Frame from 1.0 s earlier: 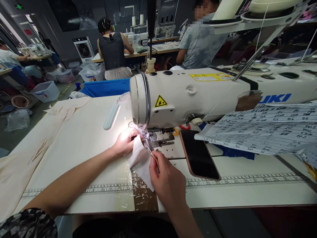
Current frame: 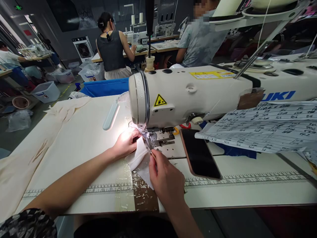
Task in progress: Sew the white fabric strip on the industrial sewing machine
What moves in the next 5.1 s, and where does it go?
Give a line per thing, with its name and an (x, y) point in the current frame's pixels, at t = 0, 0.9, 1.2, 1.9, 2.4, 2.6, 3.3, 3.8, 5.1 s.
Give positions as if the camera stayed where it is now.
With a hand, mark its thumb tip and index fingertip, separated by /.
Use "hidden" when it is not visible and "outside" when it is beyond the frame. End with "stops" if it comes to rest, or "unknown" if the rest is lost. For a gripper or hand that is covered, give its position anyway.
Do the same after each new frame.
white fabric piece: (141, 157) (141, 158) (139, 157) (142, 164) (148, 179) (147, 178) (149, 176) (149, 171) (142, 151)
wooden-handled awl: (151, 153) (151, 152) (151, 152) (155, 161) (164, 190) (161, 188) (159, 181) (154, 175) (150, 167)
left hand: (142, 140)/(141, 141) (140, 140)/(142, 139) (138, 138)/(140, 139) (136, 141)/(144, 146) (142, 151)/(147, 149) (141, 153)/(147, 148) (142, 159)/(147, 148) (143, 163)/(148, 151) (144, 159)/(144, 156)
right hand: (156, 156)/(151, 152) (156, 155)/(152, 151) (156, 155)/(151, 151) (159, 166)/(155, 159) (169, 202)/(164, 187) (165, 197)/(161, 183) (164, 189)/(158, 177) (161, 181)/(155, 173) (152, 170)/(148, 166)

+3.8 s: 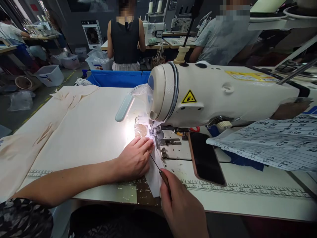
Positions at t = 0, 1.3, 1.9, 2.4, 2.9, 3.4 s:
white fabric piece: (154, 168) (149, 148) (142, 135) (139, 132) (140, 128) (141, 127)
wooden-handled awl: (161, 173) (157, 165) (183, 171) (183, 171) (176, 166) (155, 167)
left hand: (149, 159)/(154, 148) (150, 155)/(150, 153) (151, 157)/(153, 150) (152, 157)/(154, 148) (151, 151)/(150, 149) (149, 149)/(147, 150)
right hand: (168, 180)/(161, 171) (160, 168)/(155, 164) (176, 173)/(173, 169) (176, 173)/(173, 169) (172, 170)/(174, 159) (151, 162)/(148, 155)

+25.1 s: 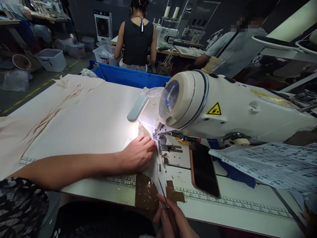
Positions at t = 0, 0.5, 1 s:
white fabric piece: (154, 169) (159, 188) (156, 186)
left hand: (152, 157)/(148, 156) (149, 145)/(149, 146) (154, 140)/(150, 142)

